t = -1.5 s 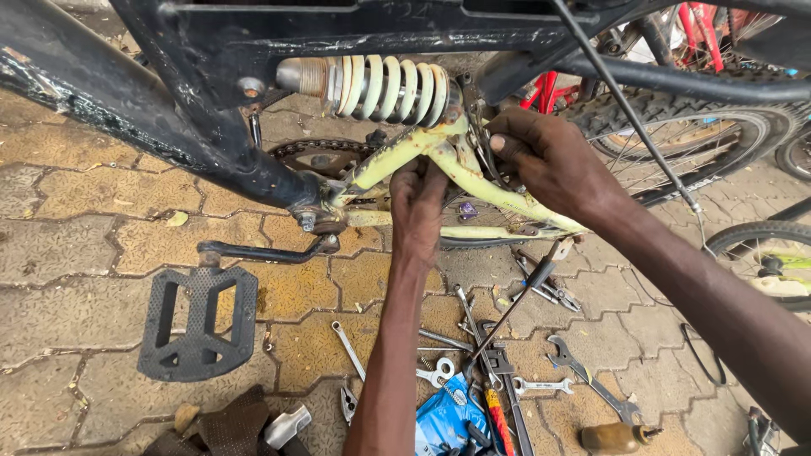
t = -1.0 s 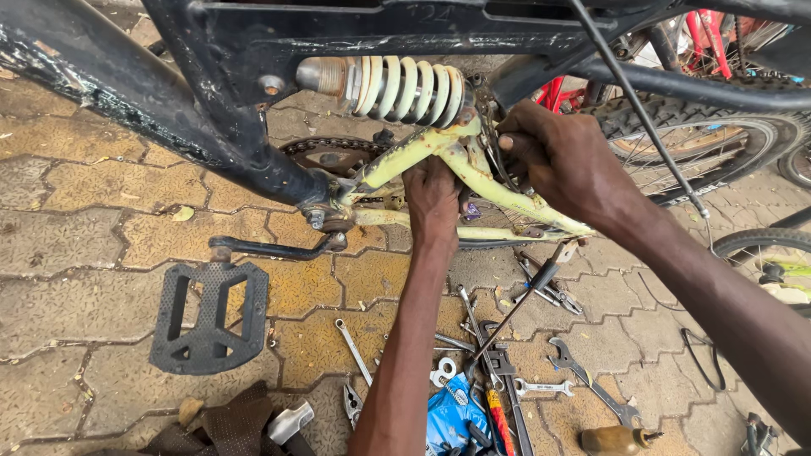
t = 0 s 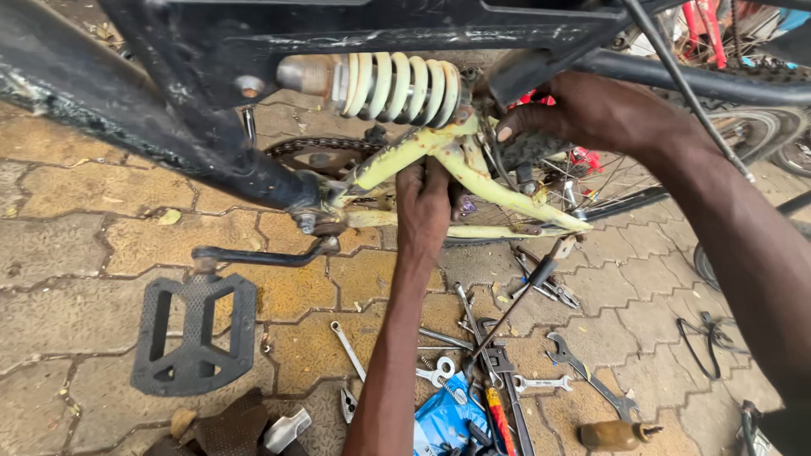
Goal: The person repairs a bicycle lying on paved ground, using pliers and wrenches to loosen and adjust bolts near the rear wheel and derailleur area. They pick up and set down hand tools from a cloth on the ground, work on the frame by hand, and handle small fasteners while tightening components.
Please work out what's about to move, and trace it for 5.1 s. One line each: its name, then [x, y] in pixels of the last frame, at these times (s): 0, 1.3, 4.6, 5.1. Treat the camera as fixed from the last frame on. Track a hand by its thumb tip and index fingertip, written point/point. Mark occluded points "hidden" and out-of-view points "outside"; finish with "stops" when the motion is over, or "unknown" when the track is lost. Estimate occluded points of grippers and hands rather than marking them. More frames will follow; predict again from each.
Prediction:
left hand: [439, 154]/[460, 181] [441, 164]/[448, 149] [447, 172]/[461, 191] [459, 158]/[478, 178]

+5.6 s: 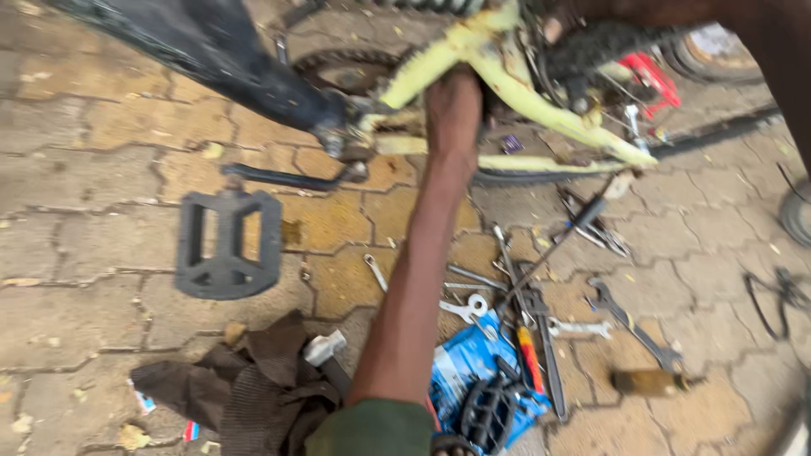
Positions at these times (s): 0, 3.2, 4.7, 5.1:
metal caliper brake assembly: [539, 57] hidden hidden [552, 26]
left hand: [466, 61]/[491, 68] [471, 57]/[497, 64] [481, 48]/[502, 62] [492, 56]/[498, 43]

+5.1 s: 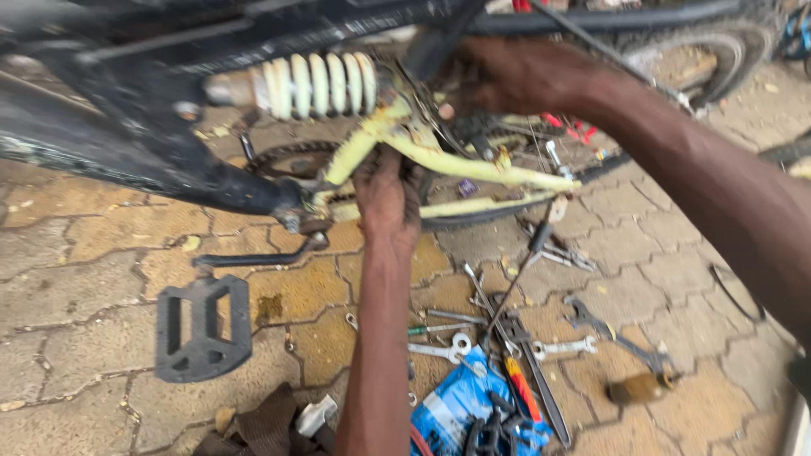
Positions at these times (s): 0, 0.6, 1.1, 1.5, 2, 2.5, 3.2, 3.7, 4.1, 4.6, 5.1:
metal caliper brake assembly: [428, 111] [431, 94] [438, 84] [437, 86] [442, 82] [445, 84] [462, 88] [476, 85] [479, 83] [502, 102] [576, 218]
left hand: [392, 138]/[396, 128] [397, 130]/[406, 126] [411, 148]/[420, 154] [399, 141]/[415, 136] [424, 120]/[442, 141] [428, 120]/[446, 157] [431, 120]/[450, 147] [434, 120]/[451, 149] [438, 118]/[454, 148] [435, 124]/[446, 164] [449, 141]/[450, 166]
right hand: [441, 109]/[442, 73] [432, 113]/[443, 81] [442, 111]/[456, 79] [450, 115]/[451, 81] [453, 116]/[458, 98] [451, 109]/[462, 108] [460, 99]/[459, 103] [483, 120]/[475, 59] [458, 108]/[475, 66] [485, 119]/[504, 109] [571, 222]/[566, 199]

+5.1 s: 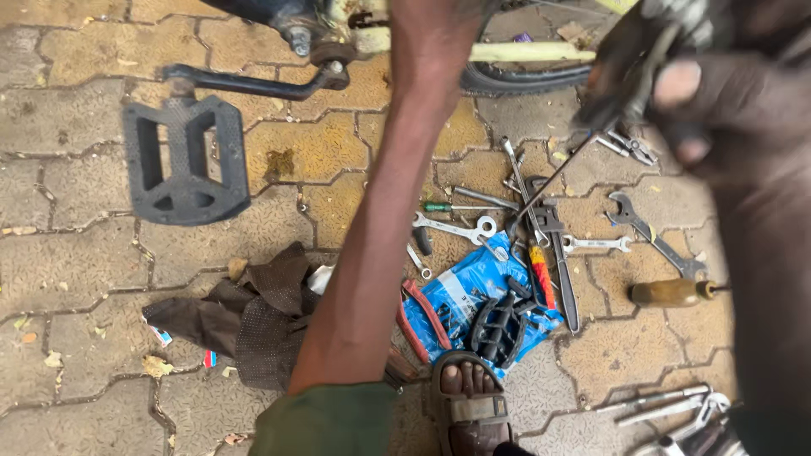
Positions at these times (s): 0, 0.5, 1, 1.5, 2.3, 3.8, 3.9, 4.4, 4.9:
metal caliper brake assembly: [640, 70] [455, 199] [452, 180] [386, 175] [365, 175] [372, 185] [369, 188] [391, 191] [392, 166]
slim silver ring wrench: [414, 258] [414, 258] [414, 258] [414, 258] hidden [436, 245] [436, 244] [452, 252] [431, 255]
small black brake pad: hidden [474, 257] [473, 238] [441, 227] [395, 210] [418, 214] [416, 214] [436, 232] [426, 211]
left hand: outside [419, 203]/[420, 209] [481, 224]/[459, 155] [430, 186]/[372, 143] [377, 166]/[377, 160] [403, 186]/[372, 174] [400, 192]/[370, 179] [426, 192]/[386, 182] [430, 168]/[407, 170]
right hand: [632, 74]/[636, 38] [497, 202]/[486, 201] [490, 163]/[444, 168] [465, 149]/[456, 139] [390, 225]/[397, 204] [441, 249]/[428, 272] [438, 253]/[428, 276] [432, 254]/[437, 233] [416, 282]/[429, 248]

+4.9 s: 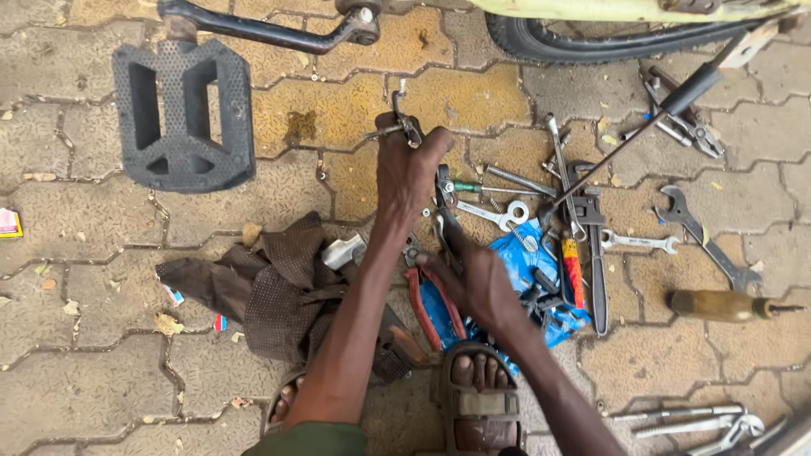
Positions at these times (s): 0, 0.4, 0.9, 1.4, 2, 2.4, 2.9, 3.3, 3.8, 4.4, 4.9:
metal caliper brake assembly: [411, 132] [426, 147] [430, 148] [435, 152] [431, 149] [426, 146] [428, 147] [429, 147] [428, 147] [419, 149] [457, 156]
slim silver ring wrench: [442, 234] [474, 254] stops
small black brake pad: [444, 185] [452, 214] [455, 213] [458, 210] [456, 212] [461, 205] [462, 204] [463, 205] [464, 201] [461, 211] [522, 195]
left hand: [452, 138]/[427, 138] [461, 150]/[402, 152] [468, 143]/[402, 151] [473, 152]/[404, 165] [467, 142]/[400, 160] [470, 139]/[391, 158] [473, 140]/[391, 151] [477, 138]/[383, 151] [473, 142]/[396, 158] [403, 119]/[422, 126] [484, 179]/[447, 129]
right hand: [425, 261]/[443, 226] [459, 204]/[465, 204] [458, 210]/[462, 203] [468, 210]/[470, 200] [471, 209]/[462, 198] [479, 207]/[477, 186] [467, 193]/[471, 188] [474, 199]/[470, 189] [478, 206]/[481, 189] [495, 197]/[474, 197] [536, 180]/[532, 178]

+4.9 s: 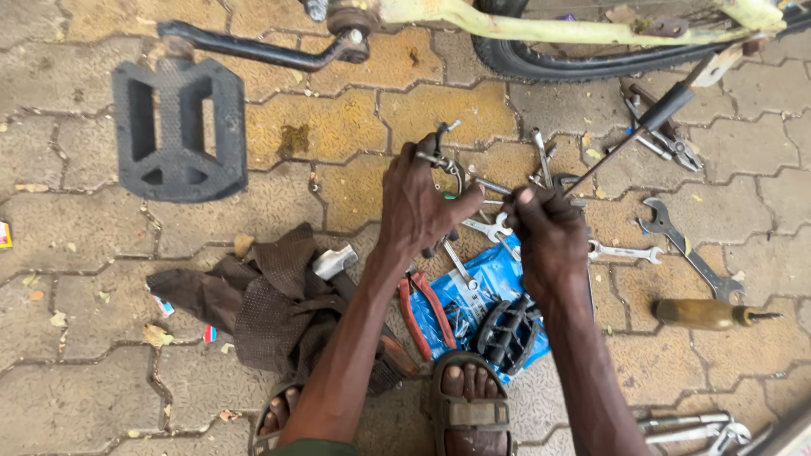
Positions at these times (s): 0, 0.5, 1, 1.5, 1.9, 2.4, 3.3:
metal caliper brake assembly: [446, 167] [478, 197] [490, 214] [491, 220] [491, 219] [489, 222] [480, 202]
left hand: [472, 190]/[436, 142] [499, 236]/[464, 182] [500, 262]/[502, 216] [490, 268]/[494, 234] [492, 268]/[500, 238] [492, 269]/[484, 254] [490, 256]/[497, 199]
right hand: [523, 191]/[518, 189] [495, 168]/[491, 154] [494, 174]/[482, 169] [493, 177]/[479, 170] [490, 182]/[481, 170] [491, 190]/[481, 188] [490, 185]/[480, 163]

